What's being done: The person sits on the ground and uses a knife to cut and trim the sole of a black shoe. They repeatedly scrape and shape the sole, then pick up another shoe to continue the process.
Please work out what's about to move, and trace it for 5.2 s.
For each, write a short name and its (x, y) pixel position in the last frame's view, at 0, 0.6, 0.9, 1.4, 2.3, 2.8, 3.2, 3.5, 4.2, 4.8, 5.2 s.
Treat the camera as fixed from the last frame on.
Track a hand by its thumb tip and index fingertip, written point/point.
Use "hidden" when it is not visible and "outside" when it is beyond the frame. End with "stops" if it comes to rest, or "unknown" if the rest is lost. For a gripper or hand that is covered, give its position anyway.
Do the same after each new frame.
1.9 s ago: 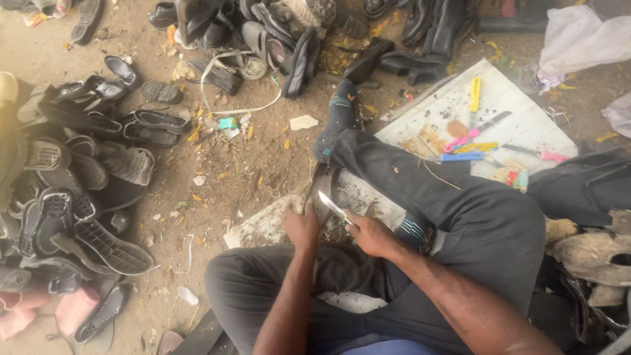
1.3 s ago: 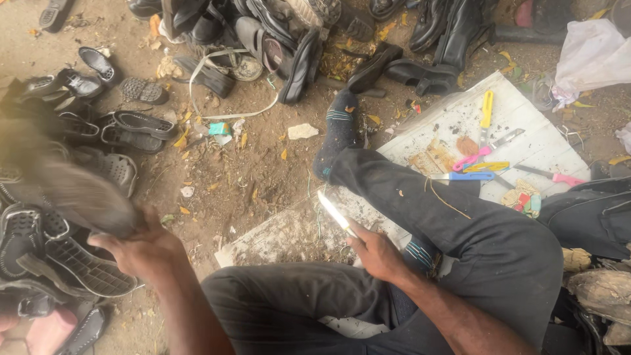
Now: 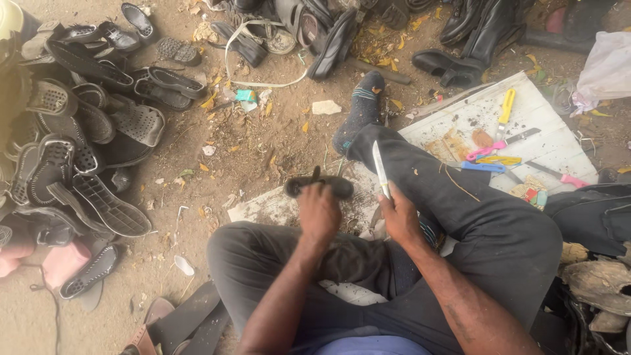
knife with shiny blade: (382, 172) (359, 209) (340, 172) (341, 175) (337, 176) (334, 192) (333, 193) (326, 203) (360, 198) (358, 229) (357, 226)
small black shoe with strap: (319, 186) (322, 167) (327, 164) (329, 165) (330, 163) (331, 165) (333, 164) (331, 164) (353, 175) (353, 184) (354, 184)
left hand: (332, 196)/(329, 188) (328, 179)/(323, 171) (332, 175)/(328, 174) (333, 176)/(330, 173) (331, 174)/(329, 171) (327, 175)/(326, 170) (324, 172)/(324, 172) (323, 172)/(325, 171) (355, 186)/(356, 190) (359, 187)/(357, 192) (357, 182)/(355, 185)
right hand: (379, 195)/(383, 180) (361, 217)/(364, 199) (348, 190)/(351, 174) (344, 194)/(350, 178) (343, 198)/(342, 188) (337, 203)/(331, 195) (331, 204)/(330, 200) (327, 218)/(329, 217) (360, 206)/(357, 200) (353, 235)/(355, 229) (354, 231)/(353, 227)

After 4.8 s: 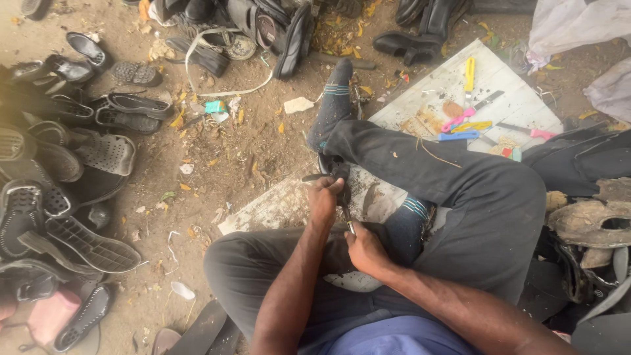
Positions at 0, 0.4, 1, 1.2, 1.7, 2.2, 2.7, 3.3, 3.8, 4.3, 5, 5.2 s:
knife with shiny blade: (348, 220) (347, 217) (342, 208) (350, 213) (357, 183) (352, 194) (341, 179) (333, 191) (330, 184) (320, 175) (322, 204) (329, 202)
small black shoe with strap: (335, 177) (336, 178) (339, 177) (343, 178) (318, 170) (312, 172) (304, 177) (308, 171) (310, 171) stops
left hand: (342, 179)/(340, 184) (339, 174)/(338, 178) (335, 175)/(337, 175) (332, 195)/(340, 192) (345, 176)/(339, 179) (337, 169)/(334, 170) (319, 163)/(316, 165) (308, 166)/(311, 166) (305, 167)/(307, 165) (301, 168)/(303, 165) (299, 168)/(302, 162) (302, 180)/(303, 176)
right hand: (344, 226)/(345, 221) (345, 223)/(343, 219) (338, 213)/(333, 211) (346, 218)/(343, 223) (364, 190)/(367, 190) (359, 204)/(362, 204) (351, 187)/(353, 187) (341, 211)/(345, 203) (337, 199)/(340, 185) (328, 199)/(330, 185) (332, 221)/(334, 208) (339, 217)/(341, 203)

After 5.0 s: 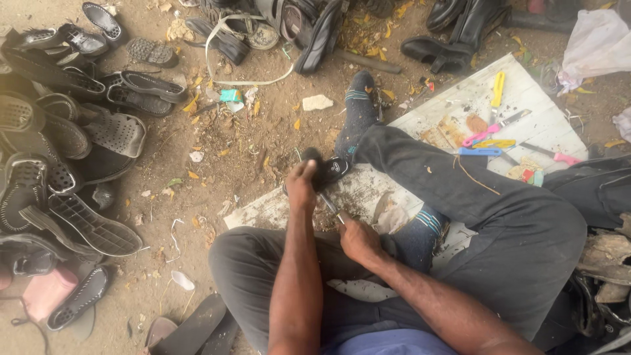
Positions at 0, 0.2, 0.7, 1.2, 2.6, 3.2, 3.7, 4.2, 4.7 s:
knife with shiny blade: (330, 205) (337, 204) (355, 194) (351, 185) (361, 215) (364, 218) (369, 232) (366, 220) (340, 184)
small black shoe with strap: (323, 170) (324, 169) (327, 166) (329, 162) (339, 171) (347, 177) (355, 181) (322, 182) (317, 181)
left hand: (310, 167)/(313, 161) (311, 179)/(313, 174) (331, 186)/(322, 186) (332, 191)/(325, 184) (350, 188)/(349, 185) (352, 187)/(356, 186) (351, 188)/(357, 181) (339, 195)/(332, 190) (335, 195)/(325, 193)
right hand: (339, 223)/(342, 210) (347, 220)/(349, 205) (360, 206)/(358, 195) (358, 196)/(355, 184) (365, 229)/(367, 228) (361, 229)/(363, 227) (366, 249)/(372, 233) (370, 247)/(374, 226) (352, 205)/(350, 188)

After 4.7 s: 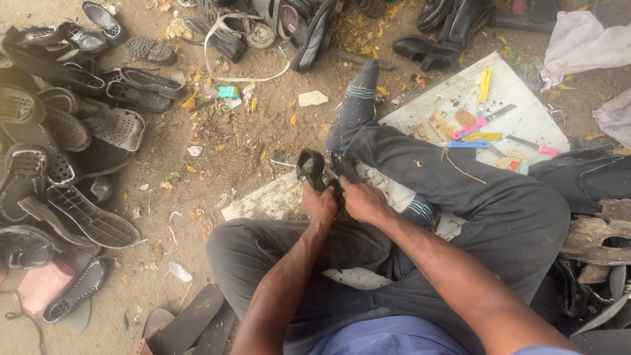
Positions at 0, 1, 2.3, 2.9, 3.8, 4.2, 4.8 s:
knife with shiny blade: (335, 176) (336, 189) (343, 199) (369, 213) (347, 189) (349, 190) (351, 178)
small black shoe with strap: (313, 173) (309, 184) (318, 203) (287, 167) (304, 162) (626, 251) hidden
small black stitched sole: (346, 173) (346, 173) (346, 173) (346, 173) (346, 173) (346, 173) (328, 174)
left hand: (330, 187)/(320, 184) (320, 194)/(311, 194) (329, 216)/(324, 219) (305, 185)/(299, 182) (302, 176)/(302, 169) (530, 252)/(538, 219) (313, 182)/(318, 189)
right hand: (347, 195)/(345, 179) (348, 202)/(345, 189) (363, 212)/(350, 194) (392, 228)/(380, 218) (362, 209)/(361, 192) (363, 209)/(361, 192) (364, 200)/(362, 182)

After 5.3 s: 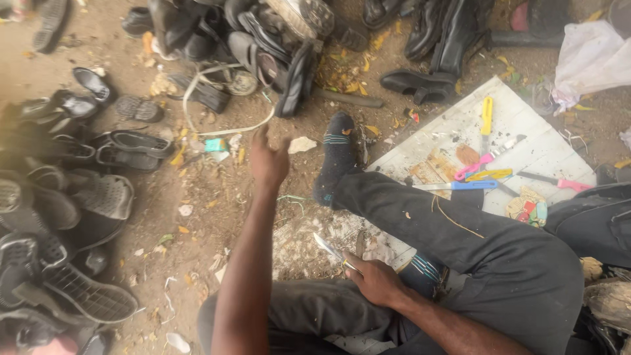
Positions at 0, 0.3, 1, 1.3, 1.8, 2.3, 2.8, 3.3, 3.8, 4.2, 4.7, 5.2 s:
knife with shiny blade: (332, 251) (334, 250) (338, 245) (330, 260) (343, 269) (297, 241) (311, 262) (322, 270) (317, 278) (339, 285) (340, 273) (340, 274)
black leather shoe: (296, 80) (290, 66) (281, 216) (295, 224) (300, 231) (301, 225) (299, 229) (302, 229) (302, 227) (318, 229) (329, 239) (335, 236)
left hand: (281, 139)/(259, 125) (289, 100)/(272, 88) (288, 241)/(279, 236) (293, 247)/(290, 245) (302, 258)/(293, 254) (296, 251)/(293, 251) (297, 248)/(293, 250) (298, 249)/(295, 247) (302, 251)/(300, 246) (325, 252)/(322, 246) (340, 255)/(334, 247) (338, 256)/(338, 249)
right hand: (347, 272)/(343, 249) (349, 269)/(347, 250) (347, 267)/(351, 240) (345, 289)/(346, 257) (351, 283)/(352, 273) (312, 262)/(315, 255) (323, 278)/(325, 268) (326, 278)/(329, 269) (323, 290)/(325, 301) (334, 292)/(335, 295) (340, 287)/(339, 283) (336, 277)/(336, 286)

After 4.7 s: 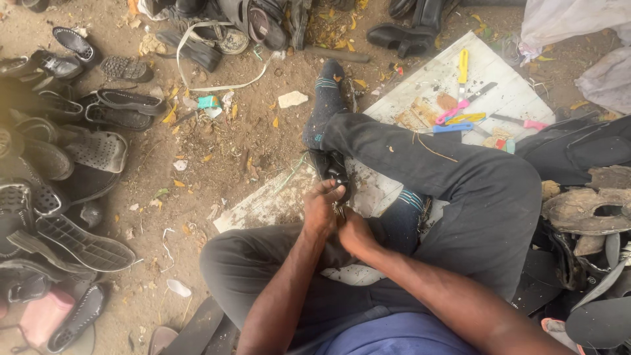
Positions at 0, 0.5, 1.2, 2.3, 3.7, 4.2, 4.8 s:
knife with shiny blade: (340, 210) (341, 206) (352, 185) (333, 187) (338, 198) (342, 228) (352, 201)
black leather shoe: (331, 175) (338, 169) (315, 182) (309, 161) stops
left hand: (341, 188)/(336, 181) (341, 186)/(341, 180) (344, 181)/(343, 180) (315, 163)/(317, 167) (324, 175)/(319, 173) (320, 169)/(315, 168) (331, 173)/(318, 181)
right hand: (340, 221)/(339, 219) (338, 209)/(337, 218) (356, 194)/(358, 197) (335, 199)/(336, 199) (338, 207)/(341, 211) (342, 237)/(345, 235) (350, 207)/(356, 211)

